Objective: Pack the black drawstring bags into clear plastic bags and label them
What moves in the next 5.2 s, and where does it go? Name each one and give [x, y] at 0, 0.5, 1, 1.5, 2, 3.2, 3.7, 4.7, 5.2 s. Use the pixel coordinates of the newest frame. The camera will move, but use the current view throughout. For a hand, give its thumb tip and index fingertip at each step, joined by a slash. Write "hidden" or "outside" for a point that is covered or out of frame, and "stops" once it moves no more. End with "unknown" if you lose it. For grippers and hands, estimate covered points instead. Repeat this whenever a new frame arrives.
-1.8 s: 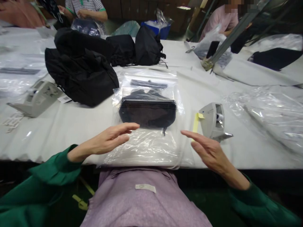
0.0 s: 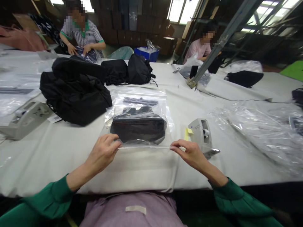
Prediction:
black bag in clear plastic bag: [139, 129] [143, 122] [142, 120] [140, 120] [141, 120] [140, 126] [141, 127] [136, 124] [136, 122]
left hand: [117, 145]/[120, 145] [117, 129]/[118, 131] [116, 124]/[114, 130] [115, 123]/[112, 127] [141, 122]/[141, 120] [138, 125]/[139, 123] [138, 125]/[139, 123] [139, 123]/[139, 123] [139, 122]/[139, 123]
right hand: [171, 146]/[171, 148] [169, 120]/[170, 125] [177, 111]/[180, 122] [156, 119]/[153, 116] [159, 115]/[157, 120] unknown

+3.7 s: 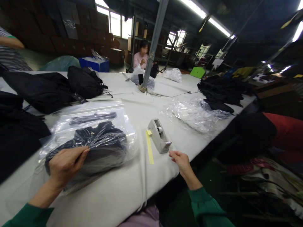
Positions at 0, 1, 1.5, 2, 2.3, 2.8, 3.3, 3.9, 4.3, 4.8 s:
black bag in clear plastic bag: [90, 151] [81, 153] [83, 150] [82, 150] [81, 149] [72, 156] [77, 153] [77, 153] [81, 155] [86, 157]
left hand: [85, 151]/[86, 148] [84, 149]/[85, 149] [84, 147]/[84, 148] [86, 145]/[85, 148] [70, 161]/[54, 147] [29, 182]/[29, 181] [5, 178]/outside [47, 161]/[45, 159] unknown
right hand: [172, 148]/[172, 148] [106, 146]/[109, 148] [108, 141]/[103, 134] [103, 125]/[105, 125] [89, 148]/[87, 137] [89, 149]/[87, 138] [88, 151]/[87, 138] [95, 145]/[92, 131] [167, 134]/[167, 139] [166, 139]/[167, 141]

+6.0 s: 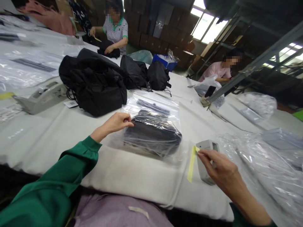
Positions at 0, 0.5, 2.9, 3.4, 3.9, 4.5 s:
black bag in clear plastic bag: [151, 134] [133, 128] [136, 103] [136, 103] [153, 164] [150, 157]
left hand: [134, 124]/[129, 123] [132, 121]/[132, 119] [109, 122]/[113, 123] unknown
right hand: [200, 156]/[198, 154] [141, 131]/[144, 132] unknown

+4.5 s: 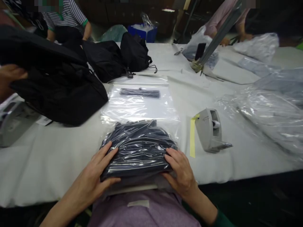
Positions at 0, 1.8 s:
black bag in clear plastic bag: [139, 153] [140, 160]
right hand: [162, 168]/[164, 155] [213, 128]/[207, 127]

